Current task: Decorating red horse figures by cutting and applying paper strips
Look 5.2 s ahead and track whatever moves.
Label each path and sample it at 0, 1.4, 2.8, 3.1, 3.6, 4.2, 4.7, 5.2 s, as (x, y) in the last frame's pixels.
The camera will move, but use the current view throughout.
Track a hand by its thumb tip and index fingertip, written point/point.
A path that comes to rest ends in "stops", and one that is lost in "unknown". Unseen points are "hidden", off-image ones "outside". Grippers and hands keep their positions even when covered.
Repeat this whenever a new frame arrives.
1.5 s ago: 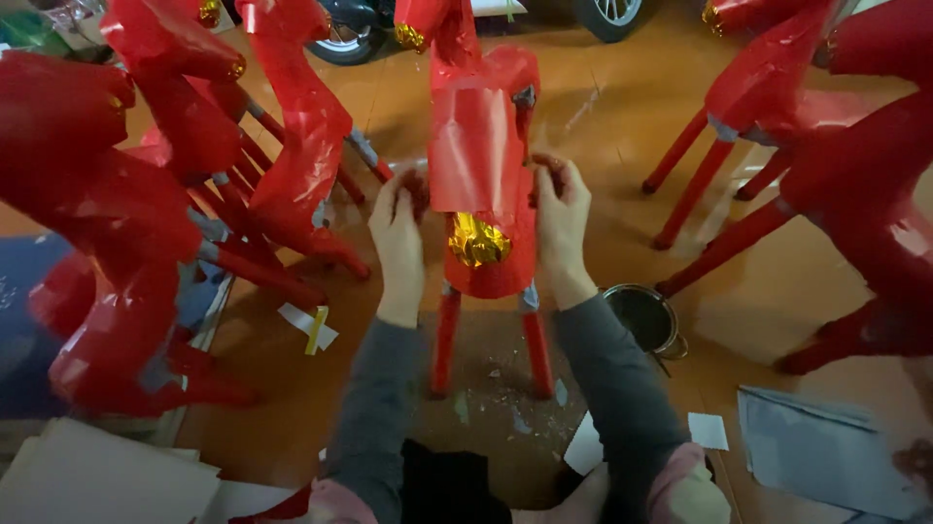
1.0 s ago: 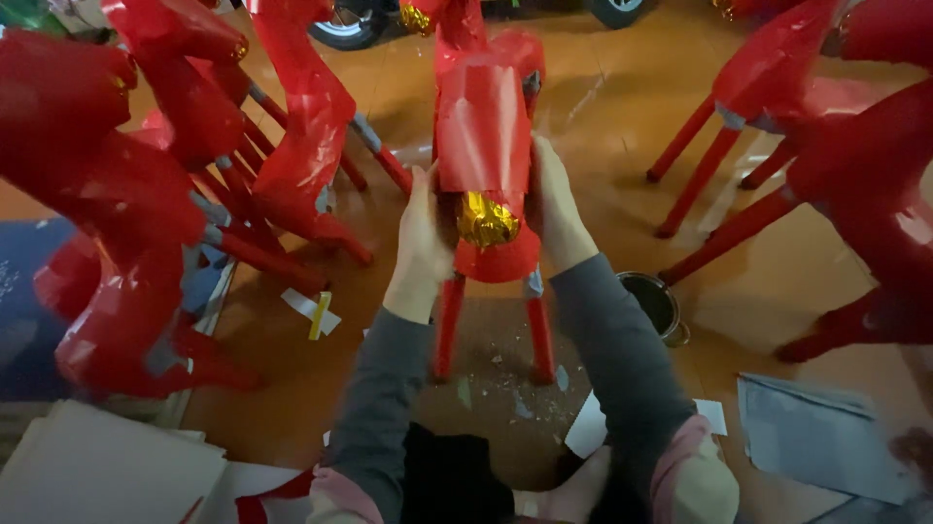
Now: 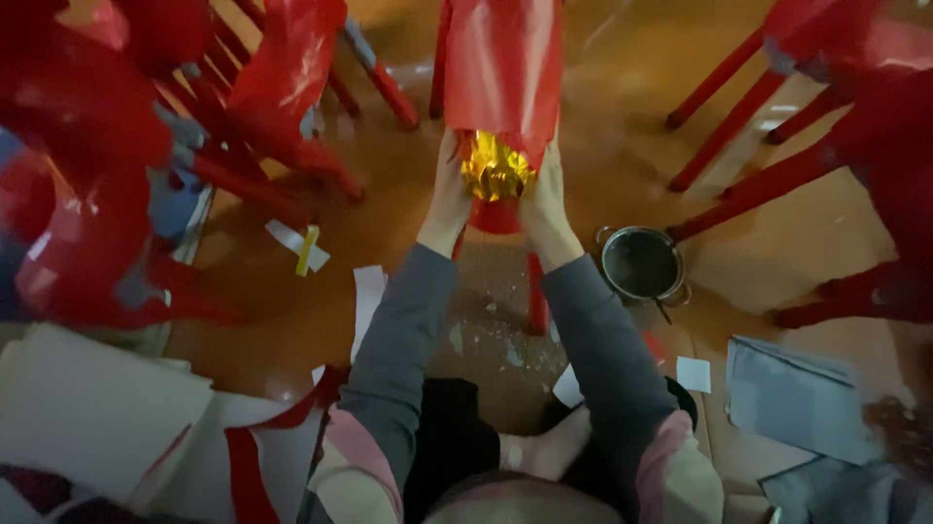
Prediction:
red paper horse with gold muzzle: (499, 116) (537, 201) stops
stack of short red-and-white paper strips: hidden (381, 312) (332, 327) (384, 337) (482, 369) (512, 386) (496, 398) (538, 401)
long white-backed paper strip: (369, 298) (369, 298) (337, 354) (343, 324) (406, 341) (402, 345) (404, 343) (387, 366)
left hand: (464, 149)/(459, 116) (377, 326)/(366, 302) (330, 339)/(318, 330) (378, 339)/(368, 326) (463, 378)/(450, 341) (416, 382)/(432, 369) (399, 377)/(406, 370) (342, 391)/(335, 403)
right hand: (523, 145)/(529, 105) (543, 419)/(534, 402) (531, 383)/(528, 376) (487, 380)/(486, 366) (498, 369)/(499, 354) (530, 379)/(537, 367) (514, 388)/(516, 385) (549, 399)/(545, 380)

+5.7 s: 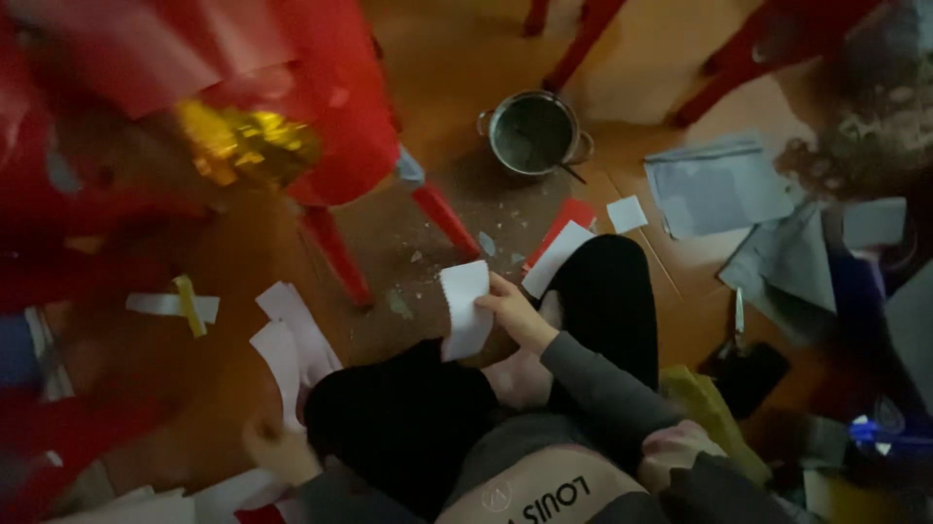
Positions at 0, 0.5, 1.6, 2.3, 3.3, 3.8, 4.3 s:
stack of short red-and-white paper strips: (465, 307) (485, 299) (477, 309) (475, 329) (470, 315) (426, 339) (422, 372)
black-handled pinking shears: (733, 341) (733, 341) (567, 356) (551, 353) (505, 293) (468, 415) (504, 361)
left hand: (285, 413)/(266, 410) (482, 308)/(477, 304) (473, 311)/(455, 266) (468, 334)/(471, 292) (452, 331)/(449, 310) (419, 326)/(434, 311) (412, 338)/(431, 335)
right hand: (480, 301)/(469, 273) (623, 297)/(627, 277) (604, 421)/(552, 352) (607, 375)/(529, 361) (493, 321)/(499, 267) (489, 432)/(446, 409) (519, 419)/(487, 368)

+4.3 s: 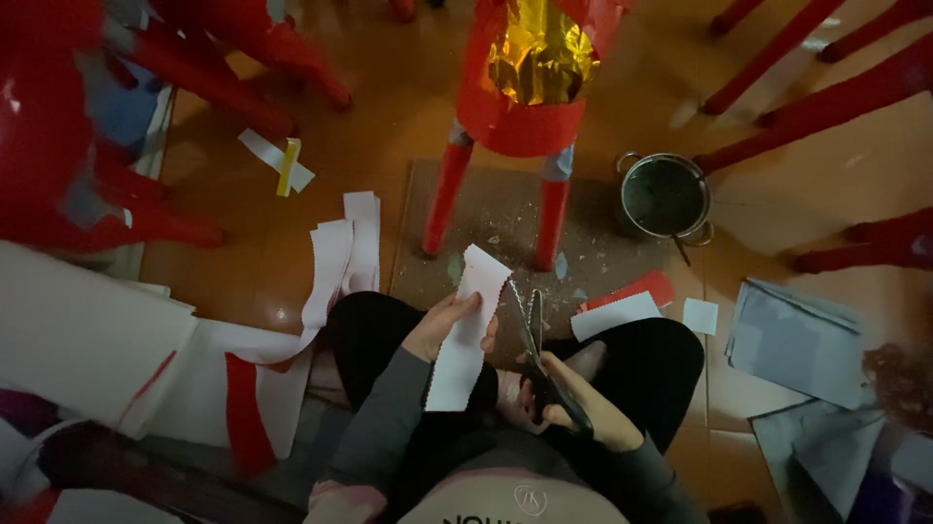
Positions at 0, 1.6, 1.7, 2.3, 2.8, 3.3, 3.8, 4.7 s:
stack of short red-and-white paper strips: (466, 329) (477, 357) (483, 367) (497, 282) (559, 257) (561, 265) (493, 267) (475, 255)
black-handled pinking shears: (539, 364) hidden hidden (721, 451) stops
thin dark glue stick: (681, 249) (681, 249) (681, 249) (681, 249) (684, 230) (644, 246) (548, 314) (512, 333)
left hand: (476, 295)/(492, 303) (516, 325)/(523, 334) (524, 334)/(538, 339) (494, 316)/(492, 298) (500, 313)/(482, 294) (492, 305)/(489, 293) (498, 308)/(486, 291) (485, 307)/(481, 299)

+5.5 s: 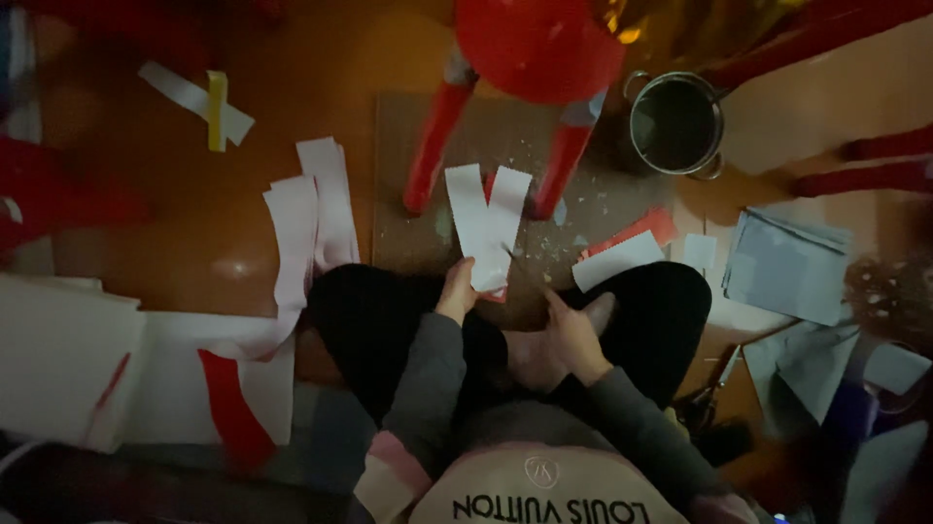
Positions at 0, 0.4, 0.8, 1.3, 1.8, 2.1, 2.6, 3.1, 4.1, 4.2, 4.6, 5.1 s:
red paper horse with gold muzzle: (536, 51) (536, 51) (536, 51) (536, 51) (536, 51) (536, 51) (536, 51) (536, 51) (536, 51) (536, 51) outside outside
stack of short red-and-white paper strips: (503, 226) (503, 216) (505, 216) (502, 223) (512, 229) (536, 335) stops
single red paper strip with white back: (472, 221) (464, 228) (465, 228) (463, 227) (464, 221) (482, 226) (493, 223) outside (550, 2) (552, 7) (530, 7) (524, 17)
thin dark glue stick: (526, 271) (462, 205) (471, 204) (496, 220) (560, 245) (667, 179) (700, 215) stops
left hand: (473, 250)/(470, 254) (473, 253)/(467, 254) (469, 254)/(463, 258) (469, 252)/(461, 258) (472, 248)/(464, 251) (475, 233)/(477, 233) (455, 220)/(472, 213) outside outside outside outside outside
right hand: (551, 316)/(542, 291) (493, 246)/(475, 222) (499, 248)/(488, 224) (519, 258)/(507, 233) (563, 268)/(557, 241) (658, 196)/(659, 180) (559, 247)/(551, 205) outside outside outside outside outside

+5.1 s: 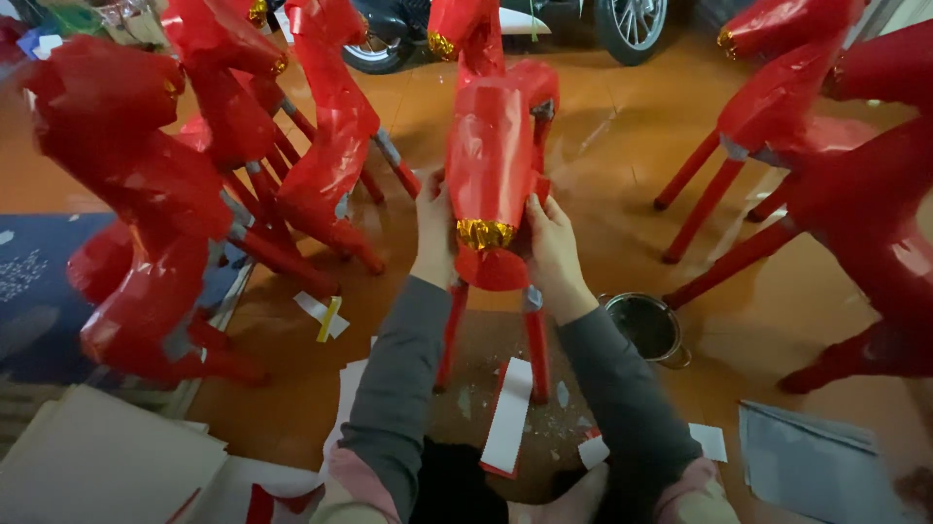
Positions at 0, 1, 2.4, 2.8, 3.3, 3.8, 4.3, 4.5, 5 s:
left hand: (452, 170)/(456, 167) (458, 176)/(462, 178) (449, 201)/(456, 194) (444, 170)/(488, 177) (428, 187)/(474, 198) (441, 173)/(466, 171) (438, 266)/(447, 261) (486, 295)/(481, 258) (493, 279)/(495, 241)
right hand: (533, 192)/(529, 185) (525, 195)/(523, 192) (531, 210)/(544, 175) (530, 213)/(541, 174) (526, 226)/(533, 192) (525, 216)/(538, 176) (551, 210)/(537, 190) (534, 191)/(520, 200) (514, 189)/(501, 207)

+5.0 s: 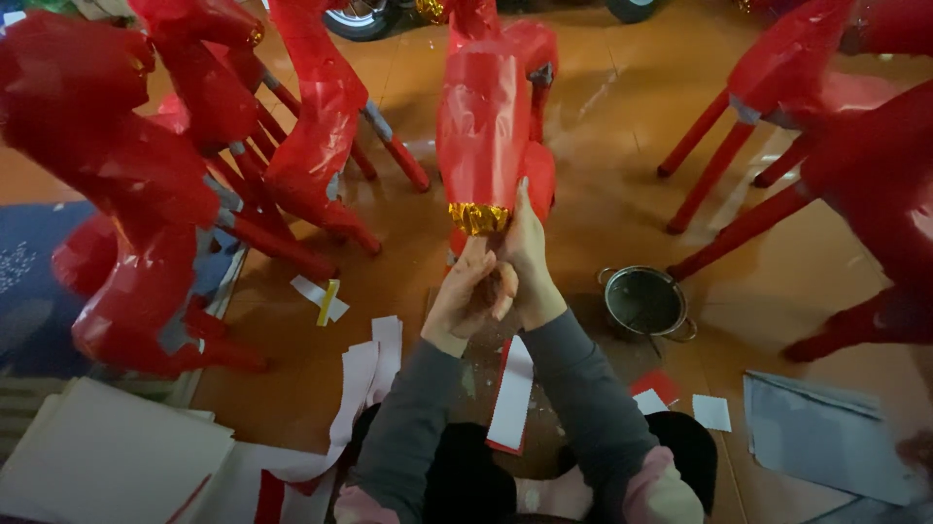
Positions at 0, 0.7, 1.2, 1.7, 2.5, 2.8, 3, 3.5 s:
left hand: (488, 251)/(490, 211) (479, 247)/(483, 216) (475, 219)/(445, 177) (473, 223)/(454, 174) (482, 229)/(461, 175) (482, 221)/(461, 172) (485, 210)/(453, 164) (483, 272)/(493, 255)
right hand: (506, 154)/(495, 174) (522, 185)/(493, 177) (524, 167)/(508, 162) (526, 201)/(523, 174) (492, 217)/(550, 153) (494, 214)/(544, 150) (498, 217)/(554, 157) (561, 366)/(559, 343)

